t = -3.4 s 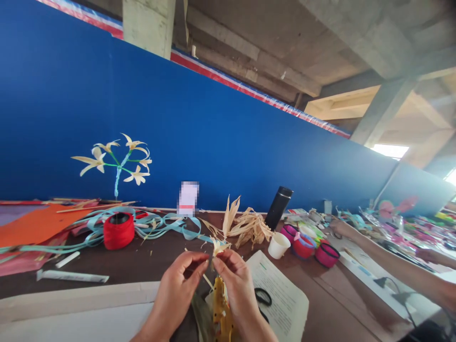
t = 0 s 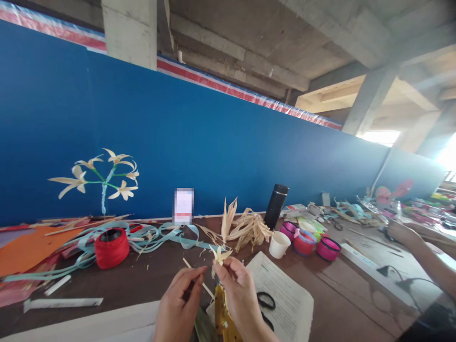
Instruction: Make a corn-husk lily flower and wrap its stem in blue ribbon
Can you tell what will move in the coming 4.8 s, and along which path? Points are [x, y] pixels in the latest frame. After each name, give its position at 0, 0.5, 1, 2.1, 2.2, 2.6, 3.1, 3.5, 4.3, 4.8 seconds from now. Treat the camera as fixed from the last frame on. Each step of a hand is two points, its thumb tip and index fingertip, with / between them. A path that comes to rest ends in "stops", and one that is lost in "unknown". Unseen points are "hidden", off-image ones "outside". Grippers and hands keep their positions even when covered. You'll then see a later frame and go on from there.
small corn-husk lily blossom: [219, 257] [214, 261] [212, 261] [209, 268] [209, 268] [211, 267] [224, 255] [231, 247] [217, 256] [209, 262]
left hand: [201, 280]/[206, 272] [208, 278]/[210, 273] [207, 276]/[208, 278] [203, 279]/[205, 275] [204, 281]/[205, 276] [205, 286]/[212, 275] [200, 278]/[204, 268] [198, 279]/[203, 269] [199, 280]/[205, 269] [196, 272]/[200, 264]
right hand: [217, 264]/[217, 271] [213, 269]/[213, 273] [214, 268]/[210, 273] [213, 275]/[211, 279] [215, 275]/[211, 280] [218, 272]/[214, 276] [225, 261]/[224, 268] [229, 251]/[230, 257] [219, 263]/[217, 265] [216, 269]/[212, 270]

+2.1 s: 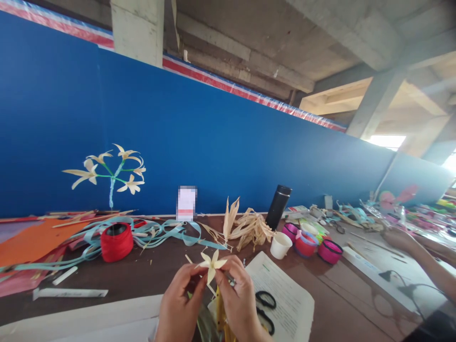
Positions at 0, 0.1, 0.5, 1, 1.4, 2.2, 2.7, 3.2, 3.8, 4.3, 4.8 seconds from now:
small corn-husk lily blossom: [212, 265] [212, 265] [214, 264] [227, 252] [234, 245] [220, 254] [212, 259] [205, 266] stops
left hand: [207, 275]/[208, 271] [207, 277]/[208, 273] [208, 282]/[215, 271] [203, 275]/[207, 265] [201, 275]/[205, 266] [202, 276]/[207, 265] [199, 268]/[203, 260] [202, 266]/[204, 268] [202, 266]/[202, 276] [202, 267]/[204, 275] [198, 265]/[203, 274]
right hand: [216, 271]/[214, 275] [217, 271]/[214, 276] [221, 269]/[217, 272] [228, 259]/[227, 265] [232, 249]/[232, 255] [221, 260]/[220, 262] [218, 266]/[215, 267] [214, 271]/[209, 271] stops

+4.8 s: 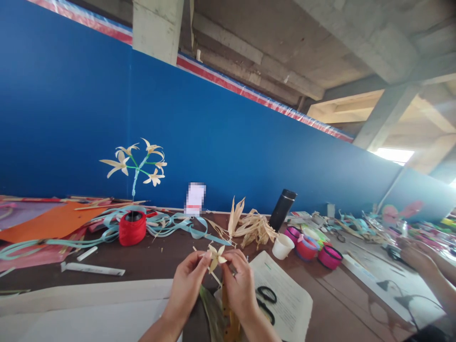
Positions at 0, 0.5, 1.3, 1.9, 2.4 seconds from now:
small corn-husk lily blossom: [216, 257] [230, 245] [233, 246] [233, 245] [239, 242]
left hand: [210, 255]/[213, 264] [204, 249]/[206, 250] [209, 253]/[209, 254] stops
right hand: [223, 262]/[219, 261] [231, 252]/[230, 255] [238, 252]/[235, 251] [237, 251]/[234, 251] [238, 248]/[238, 251]

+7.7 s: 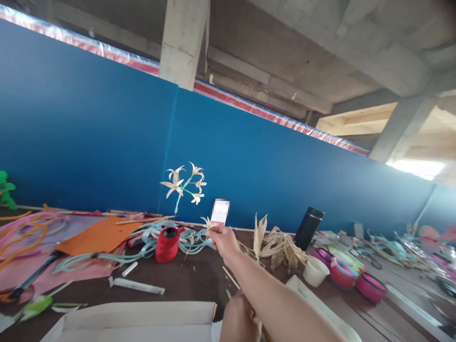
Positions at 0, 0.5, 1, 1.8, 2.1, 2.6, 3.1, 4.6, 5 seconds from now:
small corn-husk lily blossom: [209, 225] [267, 257] [264, 276] [259, 281] [260, 278] stops
left hand: [252, 309]/[262, 306] [250, 290]/[256, 296] [253, 288]/[254, 288] [251, 293]/[253, 286] [254, 291]/[255, 285] [257, 290]/[257, 283] [258, 290]/[257, 287] [259, 289]/[257, 290] [260, 290]/[259, 291]
right hand: [209, 233]/[209, 234] [266, 260]/[265, 265] [265, 282]/[264, 286] [267, 290]/[265, 290] [265, 287]/[262, 287] [263, 280]/[259, 287] stops

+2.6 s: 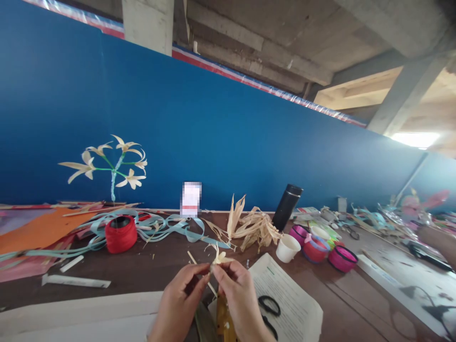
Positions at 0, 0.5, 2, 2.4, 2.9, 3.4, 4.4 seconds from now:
small corn-husk lily blossom: [219, 257] [216, 259] [216, 260] [216, 261] [215, 260] [213, 265] [213, 265]
left hand: [207, 276]/[211, 269] [209, 277]/[212, 272] [209, 276]/[212, 276] [210, 277]/[213, 276] [211, 278]/[214, 278] [212, 280]/[214, 282] [208, 278]/[211, 277]
right hand: [215, 266]/[213, 272] [213, 266]/[213, 271] [213, 269]/[212, 275] [213, 269]/[212, 274] [213, 269]/[214, 278] [212, 272]/[213, 281] [209, 274]/[207, 277]

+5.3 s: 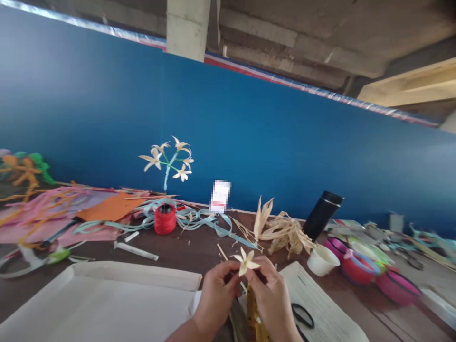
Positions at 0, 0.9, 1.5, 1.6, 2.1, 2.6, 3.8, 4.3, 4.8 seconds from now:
small corn-husk lily blossom: [246, 262] [246, 257] [243, 254] [243, 254] [242, 253] [235, 247] [236, 247] [239, 246] [241, 248]
left hand: [243, 272]/[246, 273] [239, 270]/[245, 269] [238, 268]/[244, 266] [238, 268]/[244, 266] [236, 267]/[242, 265] [234, 258]/[236, 258] [238, 260]/[236, 258] [239, 264]/[237, 258] [239, 266]/[241, 263]
right hand: [245, 267]/[243, 272] [243, 265]/[244, 269] [242, 265]/[242, 265] [242, 265]/[242, 264] [242, 265]/[241, 260] [243, 263]/[239, 256] [240, 265]/[235, 267] [247, 266]/[241, 264] [253, 265]/[248, 260]

